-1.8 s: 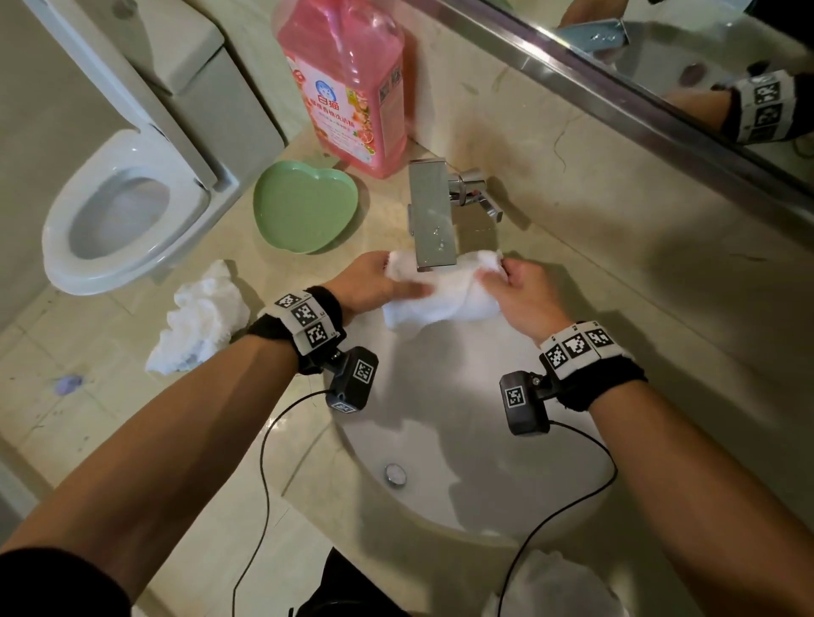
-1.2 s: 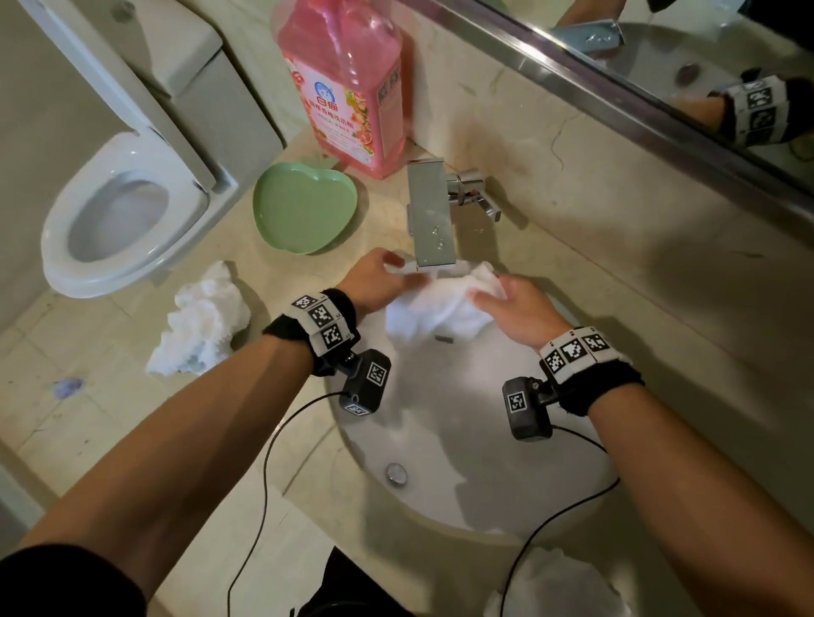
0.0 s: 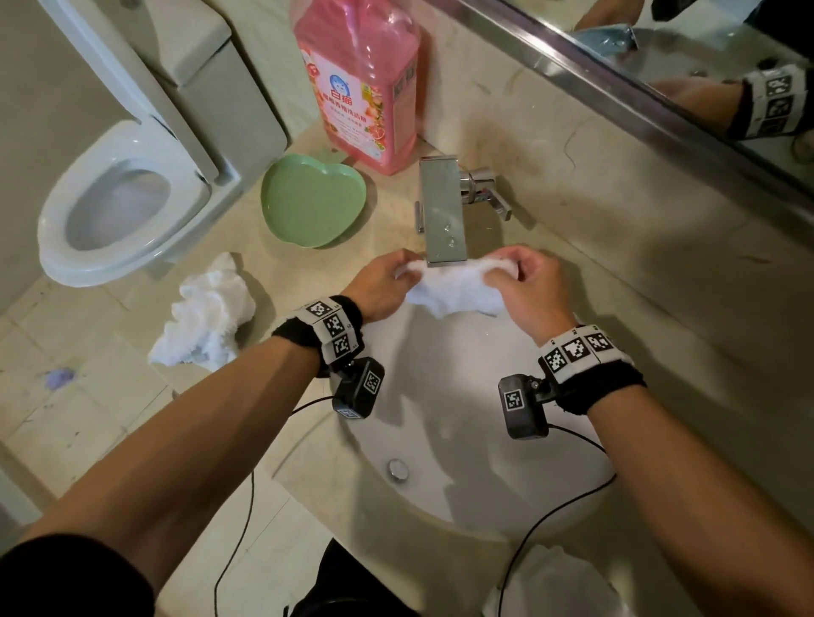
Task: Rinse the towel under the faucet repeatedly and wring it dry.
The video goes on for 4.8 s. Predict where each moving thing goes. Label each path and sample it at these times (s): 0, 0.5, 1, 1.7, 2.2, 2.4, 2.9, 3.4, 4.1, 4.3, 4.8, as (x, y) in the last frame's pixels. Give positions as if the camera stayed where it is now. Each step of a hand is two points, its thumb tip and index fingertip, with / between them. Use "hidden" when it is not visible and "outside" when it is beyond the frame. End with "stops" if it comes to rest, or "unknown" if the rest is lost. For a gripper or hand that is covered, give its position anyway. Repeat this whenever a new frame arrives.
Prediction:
small white towel: (455, 285) (438, 285) (394, 289) (455, 296) (438, 281) (417, 284) (441, 290) (458, 286) (434, 297) (443, 296) (450, 295)
left hand: (416, 270)/(420, 262) (404, 263)/(406, 250) (359, 274)/(351, 262) (428, 270)/(420, 276) (409, 274)/(406, 270) (380, 275)/(377, 280) (395, 281)/(396, 277) (421, 270)/(411, 271) (406, 301)/(407, 266) (438, 343)/(437, 269) (419, 288)/(426, 267)
right hand: (486, 277)/(483, 262) (467, 289)/(474, 266) (434, 285)/(433, 275) (491, 267)/(497, 289) (474, 276)/(476, 270) (453, 265)/(454, 263) (470, 293)/(458, 269) (493, 287)/(500, 280) (456, 296)/(442, 267) (457, 306)/(451, 273) (434, 329)/(440, 305)

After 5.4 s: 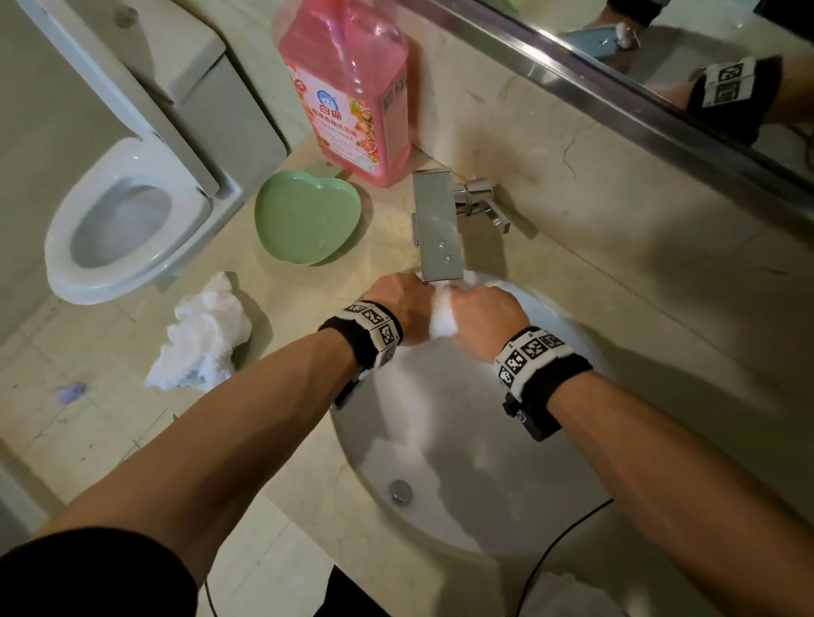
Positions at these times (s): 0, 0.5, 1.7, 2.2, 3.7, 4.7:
small white towel: (443, 312) (422, 309) (451, 308) (414, 309) (423, 306) (449, 307)
left hand: (428, 315)/(421, 301) (438, 319)/(418, 293) (429, 282)/(417, 301) (403, 311)/(385, 283) (429, 340)/(427, 309) (431, 292)/(430, 298)
right hand: (464, 322)/(456, 302) (437, 314)/(417, 283) (482, 293)/(481, 291) (443, 307)/(433, 285) (445, 308)/(437, 292) (456, 311)/(458, 312)

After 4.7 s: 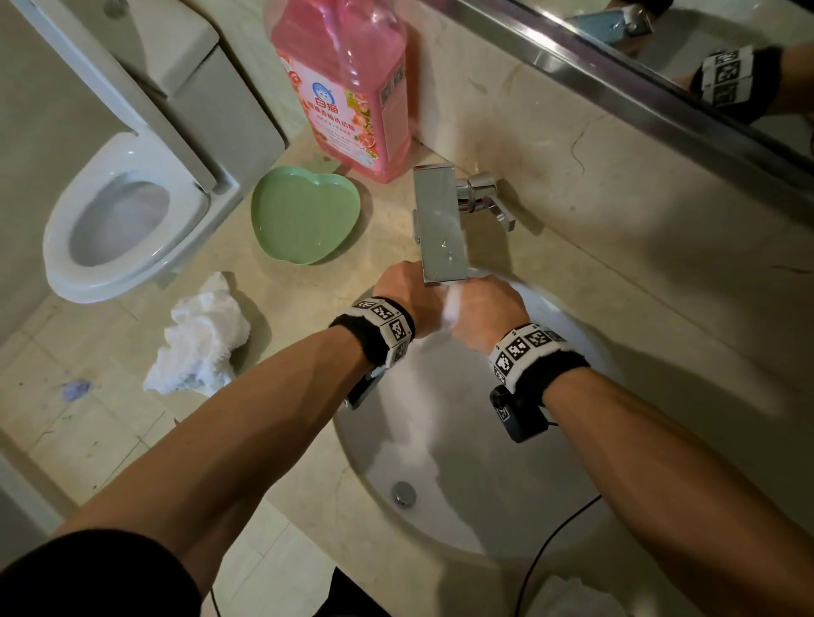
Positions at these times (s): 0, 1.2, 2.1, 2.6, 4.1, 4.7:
small white towel: (452, 307) (420, 307) (424, 316) (438, 321) (457, 308) (452, 308)
left hand: (433, 291)/(432, 298) (419, 296)/(429, 286) (388, 301)/(392, 281) (428, 316)/(421, 313) (428, 318)/(444, 296) (431, 295)/(425, 289)
right hand: (460, 311)/(461, 311) (426, 309)/(432, 282) (455, 319)/(456, 277) (486, 304)/(458, 297) (453, 341)/(459, 291) (452, 318)/(455, 307)

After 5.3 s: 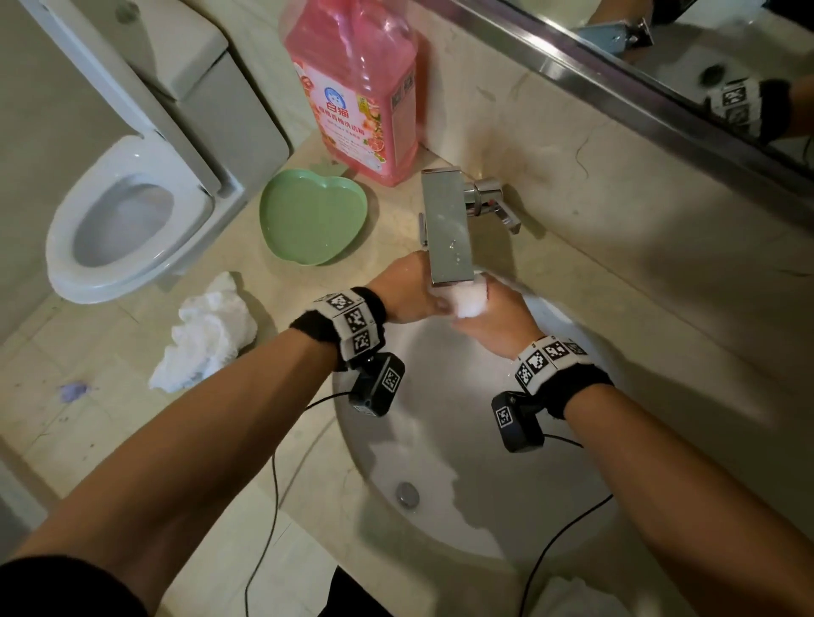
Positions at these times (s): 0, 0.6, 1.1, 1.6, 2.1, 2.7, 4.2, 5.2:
small white towel: (466, 299) (426, 316) (462, 314) (450, 310) (466, 313) (448, 309) (444, 303) (450, 315)
left hand: (456, 311)/(460, 266) (411, 307)/(404, 290) (444, 284)/(453, 277) (408, 329)/(434, 310) (460, 340)/(467, 296) (454, 342)/(445, 307) (454, 324)/(438, 298) (428, 283)/(438, 269)
right hand: (448, 320)/(455, 289) (441, 307)/(434, 285) (485, 322)/(483, 313) (476, 301)/(454, 281) (482, 309)/(464, 300) (480, 306)/(466, 286) (435, 325)/(432, 284) (472, 324)/(472, 304)

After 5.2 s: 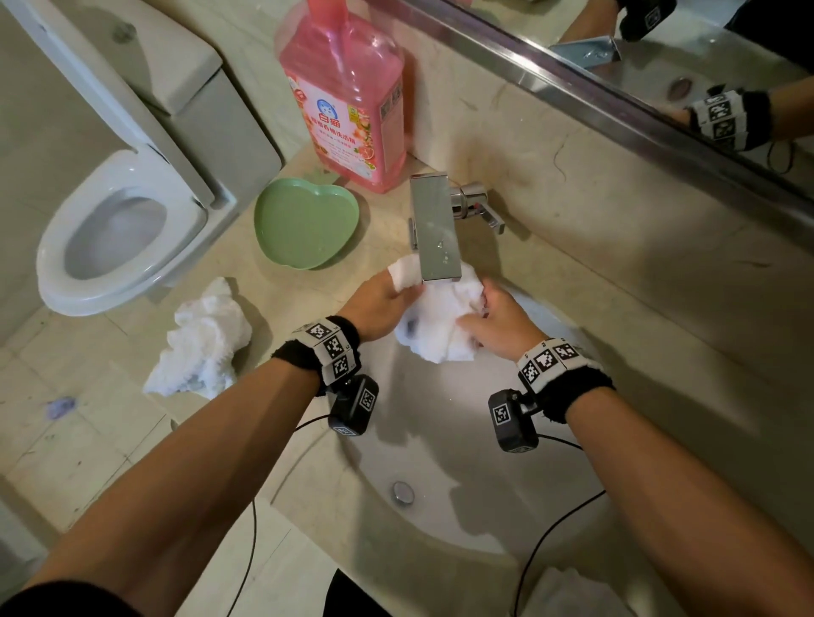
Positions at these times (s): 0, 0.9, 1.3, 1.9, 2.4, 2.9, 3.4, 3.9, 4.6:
small white towel: (440, 314) (444, 303) (437, 306) (446, 305) (446, 310) (431, 304) (416, 308) (433, 308) (445, 308)
left hand: (418, 283)/(427, 270) (435, 317)/(415, 296) (442, 344)/(441, 305) (426, 307)/(426, 303) (449, 311)/(458, 287) (426, 310)/(425, 281) (402, 281)/(391, 277) (398, 308)/(411, 278) (445, 343)/(429, 284)
right hand: (462, 323)/(461, 303) (456, 312)/(445, 290) (451, 310)/(449, 293) (429, 335)/(434, 300) (448, 321)/(449, 318) (433, 326)/(450, 268) (425, 329)/(433, 290) (474, 317)/(454, 294) (461, 306)/(451, 269)

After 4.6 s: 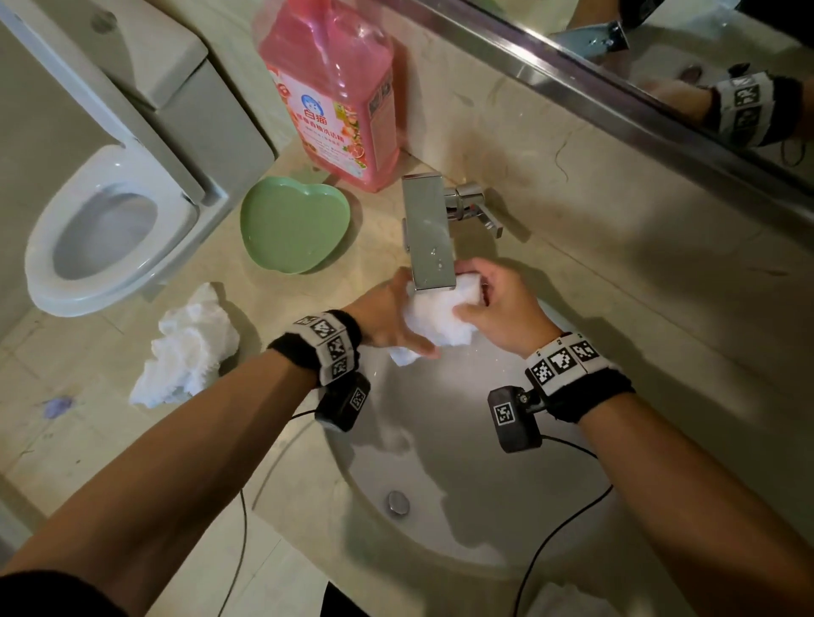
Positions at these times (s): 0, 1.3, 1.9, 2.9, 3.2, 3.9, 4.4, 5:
small white towel: (440, 314) (440, 311) (435, 309) (426, 329) (423, 325) (440, 322) (460, 311) (440, 309)
left hand: (440, 351)/(424, 288) (424, 296)/(418, 301) (442, 337)/(438, 310) (404, 305)/(399, 299) (391, 314)/(380, 296) (421, 340)/(406, 304) (434, 306)/(439, 296) (430, 316)/(424, 288)
right hand: (457, 312)/(445, 274) (437, 328)/(445, 324) (421, 335)/(436, 274) (434, 324)/(436, 310) (452, 341)/(444, 305) (479, 298)/(447, 303) (460, 330)/(456, 275) (437, 338)/(441, 279)

